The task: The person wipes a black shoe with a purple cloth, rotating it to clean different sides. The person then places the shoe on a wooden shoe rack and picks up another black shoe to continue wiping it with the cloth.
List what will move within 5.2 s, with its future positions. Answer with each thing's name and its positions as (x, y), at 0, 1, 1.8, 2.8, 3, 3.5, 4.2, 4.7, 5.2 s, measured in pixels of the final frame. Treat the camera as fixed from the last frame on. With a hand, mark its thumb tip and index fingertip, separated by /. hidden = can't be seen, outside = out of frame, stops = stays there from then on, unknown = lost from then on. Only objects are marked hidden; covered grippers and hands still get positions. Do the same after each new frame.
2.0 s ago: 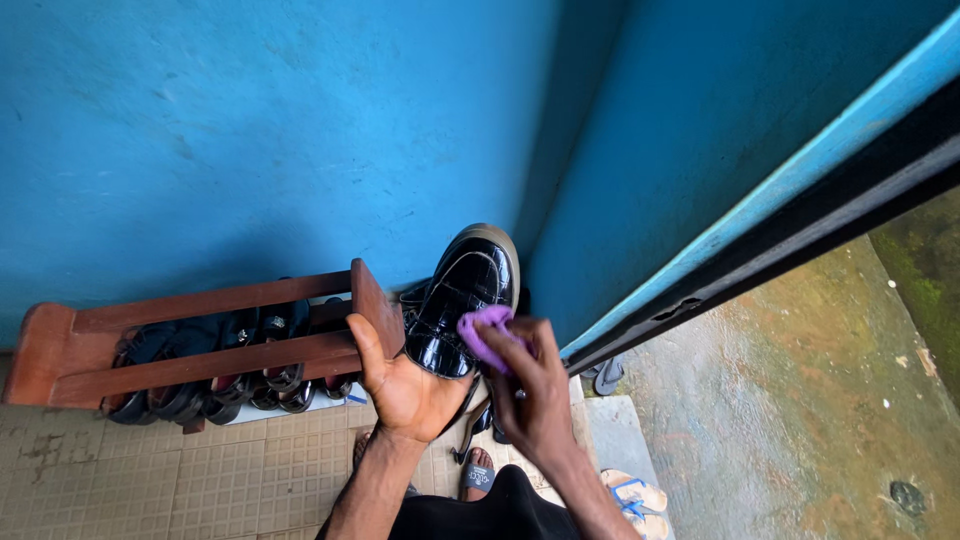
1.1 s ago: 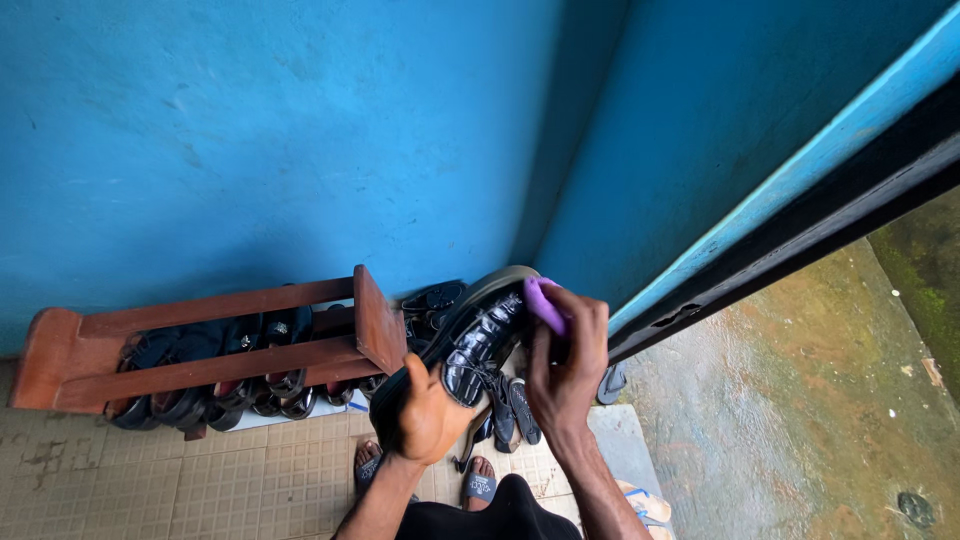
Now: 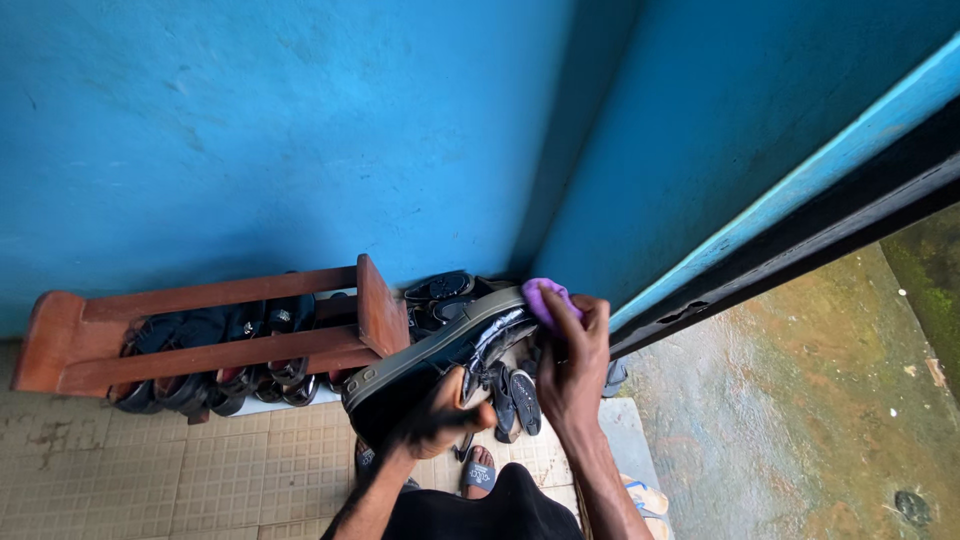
glossy black loafer: (442, 360) (455, 341) (462, 337) (426, 276) (434, 281) (438, 291) (414, 276) (468, 293) (483, 294)
purple cloth: (547, 300) (528, 325) (512, 271) (466, 395) (509, 300) (495, 315) (512, 358) hidden hidden
left hand: (478, 414)/(461, 393) (485, 426)/(493, 335) (381, 340)/(446, 305) (331, 283)/(374, 246) (334, 284)/(398, 242) (344, 298)/(369, 259) (297, 286)/(356, 236) (398, 273)/(440, 258) (498, 345)/(497, 326)
right hand: (544, 336)/(539, 295) (530, 336)/(525, 309) (530, 311)/(507, 266) (500, 413)/(463, 387) (519, 342)/(505, 299) (497, 345)/(492, 304) (514, 369)/(510, 357) (480, 375)/(491, 325) (526, 351)/(509, 325)

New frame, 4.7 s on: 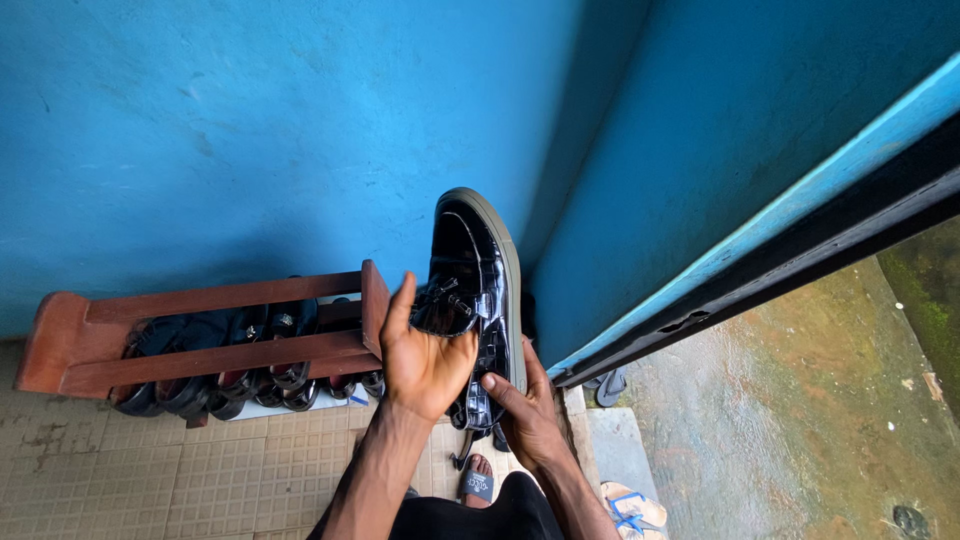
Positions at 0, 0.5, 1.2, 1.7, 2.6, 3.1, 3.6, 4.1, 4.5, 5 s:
glossy black loafer: (475, 300) (490, 302) (515, 312) (506, 315) (493, 318) (482, 316) (479, 323) (474, 357) (481, 349) (493, 328)
purple cloth: hidden hidden (584, 325) (487, 366) (474, 378) (489, 346) (501, 352) (511, 330) (520, 316) (496, 367)
left hand: (409, 278)/(450, 264) (504, 353)/(503, 333) (520, 397)/(485, 310) (500, 417)/(452, 293) (490, 423)/(462, 300) (496, 422)/(470, 301) (499, 413)/(470, 295) (494, 379)/(483, 319) (477, 357)/(476, 316) (454, 349)/(457, 296)
right hand: (485, 382)/(496, 333) (531, 360)/(514, 333) (592, 334)/(589, 308) (515, 380)/(478, 359) (507, 401)/(467, 379) (520, 383)/(482, 347) (524, 384)/(493, 350) (533, 353)/(515, 325) (528, 353)/(514, 316) (509, 392)/(494, 358)

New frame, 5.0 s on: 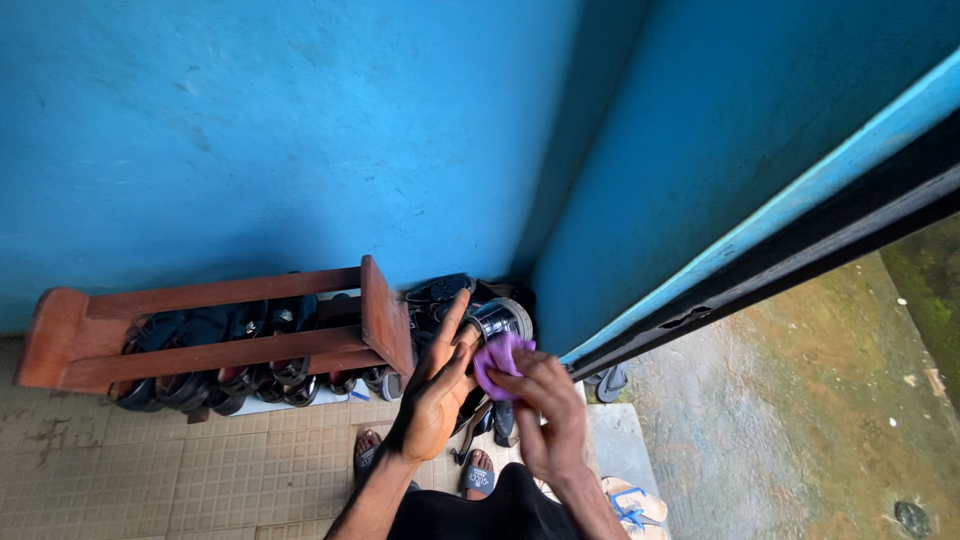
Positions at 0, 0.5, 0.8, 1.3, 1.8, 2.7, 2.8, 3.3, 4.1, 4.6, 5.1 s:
glossy black loafer: (497, 324) (477, 305) (475, 295) (488, 304) (488, 406) (479, 431) (482, 433) (485, 393) (486, 392) (503, 320) (483, 326)
purple cloth: (499, 363) (491, 353) (508, 314) (507, 370) (525, 402) (523, 402) (520, 399) (511, 393) (507, 393) (529, 369) (552, 346)
left hand: (457, 346)/(460, 291) (415, 319)/(437, 263) (427, 324)/(444, 262) (459, 350)/(464, 285) (491, 337)/(490, 303) (467, 335)/(470, 312) (470, 340)/(472, 311) (495, 338)/(486, 297) (480, 330)/(487, 305) (498, 361)/(502, 350) (469, 332)/(479, 328)
right hand: (513, 388)/(498, 354) (509, 386)/(488, 358) (520, 359)/(506, 324) (486, 353)/(509, 332) (525, 344)/(530, 358) (506, 339)/(521, 368) (507, 337)/(519, 362) (508, 340)/(517, 343) (501, 341)/(516, 358) (504, 347)/(517, 352) (569, 324)/(563, 321)

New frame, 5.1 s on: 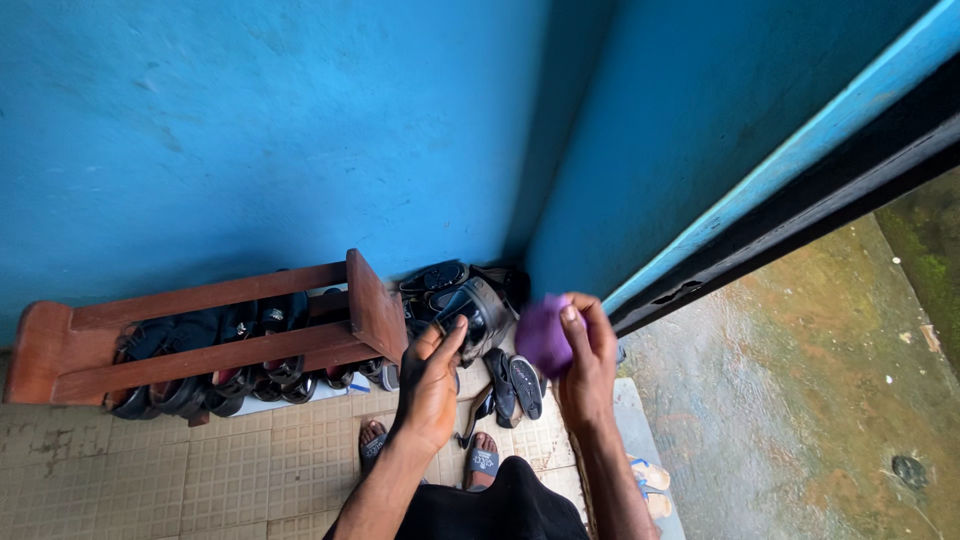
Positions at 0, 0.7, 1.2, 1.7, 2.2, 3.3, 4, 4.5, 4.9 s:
glossy black loafer: (474, 318) (481, 341) (468, 319) (466, 304) (483, 287) (477, 313) (455, 336) (497, 289) (503, 282)
purple cloth: (545, 334) (495, 400) (492, 354) (495, 329) (489, 318) (515, 284) (514, 341) (522, 368) (543, 344)
left hand: (460, 324)/(470, 319) (421, 322)/(479, 324) (393, 319)/(460, 304) (417, 325)/(455, 290) (448, 343)/(461, 293) (442, 340)/(459, 289) (475, 344)/(459, 317) (489, 390)/(500, 365) (486, 340)/(489, 314)
right hand: (561, 311)/(554, 308) (505, 397)/(477, 373) (495, 370)/(484, 345) (494, 340)/(496, 320) (489, 334)/(494, 313) (516, 300)/(520, 284) (530, 324)/(516, 326) (516, 342)/(523, 330) (513, 342)/(540, 321)

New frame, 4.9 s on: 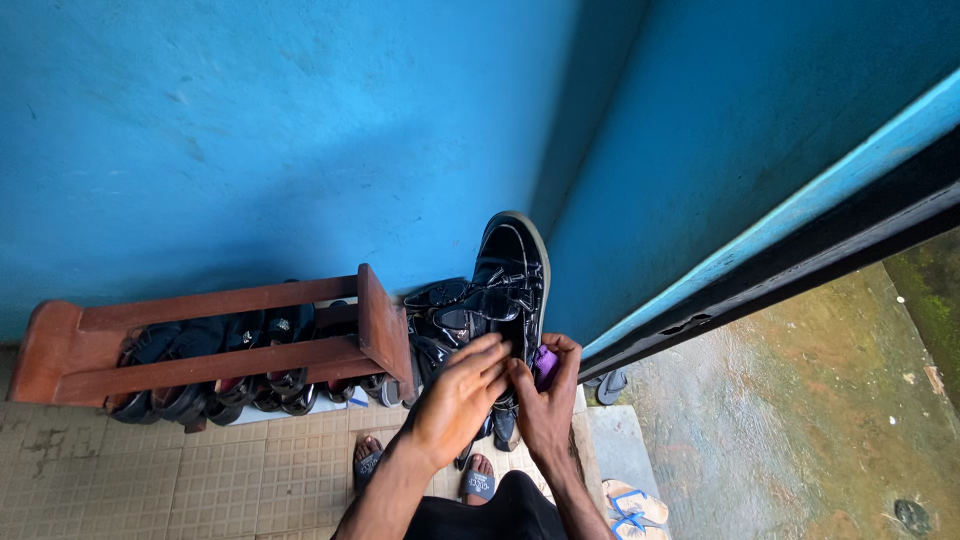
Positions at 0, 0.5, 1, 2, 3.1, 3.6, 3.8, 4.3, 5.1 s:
glossy black loafer: (509, 300) (470, 290) (499, 310) (451, 300) (452, 297) (442, 297) (457, 312) (453, 318) (463, 313)
purple cloth: (545, 363) (539, 363) (577, 308) (556, 342) (467, 357) (482, 374) (563, 316) (498, 346) (488, 353)
left hand: (490, 355)/(493, 330) (419, 314)/(443, 286) (437, 336)/(491, 305) (338, 344)/(421, 277) (356, 312)/(467, 285) (328, 305)/(448, 260) (368, 315)/(475, 275) (386, 327)/(485, 296) (383, 333)/(474, 299)
right hand: (515, 359)/(543, 339) (519, 363)/(544, 340) (558, 318)/(584, 288) (592, 324)/(595, 296) (477, 404)/(457, 350) (504, 393)/(493, 350) (571, 334)/(579, 306) (511, 360)/(504, 326) (509, 357)/(497, 335)

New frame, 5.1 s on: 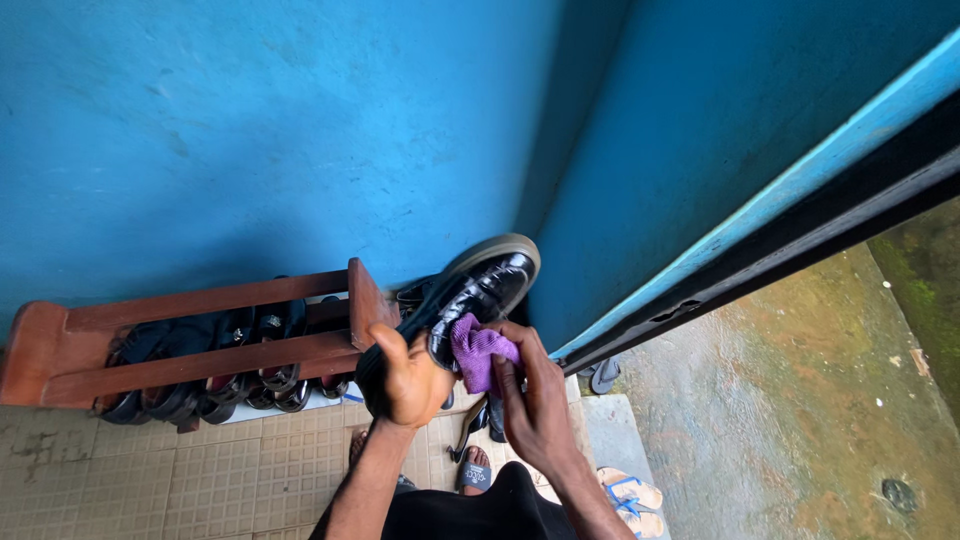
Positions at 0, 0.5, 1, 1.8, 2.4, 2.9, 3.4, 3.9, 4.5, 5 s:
glossy black loafer: (454, 312) (469, 303) (438, 345) (450, 340) (428, 374) (430, 372) (427, 383) (422, 385) (453, 362) (438, 364)
purple cloth: (480, 351) (473, 315) (521, 292) (432, 358) (553, 309) (523, 316) (495, 338) (498, 321) (517, 305) (489, 322)
left hand: (374, 334)/(466, 298) (367, 324)/(470, 285) (457, 396)/(482, 313) (504, 400)/(493, 382) (511, 435)/(488, 400) (512, 432)/(491, 394) (515, 452)/(491, 412) (513, 459)/(484, 407) (438, 411)/(476, 327) (428, 408)/(485, 333)
right hand: (502, 354)/(489, 333) (484, 366)/(464, 333) (531, 338)/(536, 293) (457, 418)/(422, 383) (560, 333)/(544, 300) (506, 361)/(485, 336) (498, 378)/(490, 350) (508, 350)/(493, 326) (524, 336)/(522, 297) (500, 362)/(476, 326)

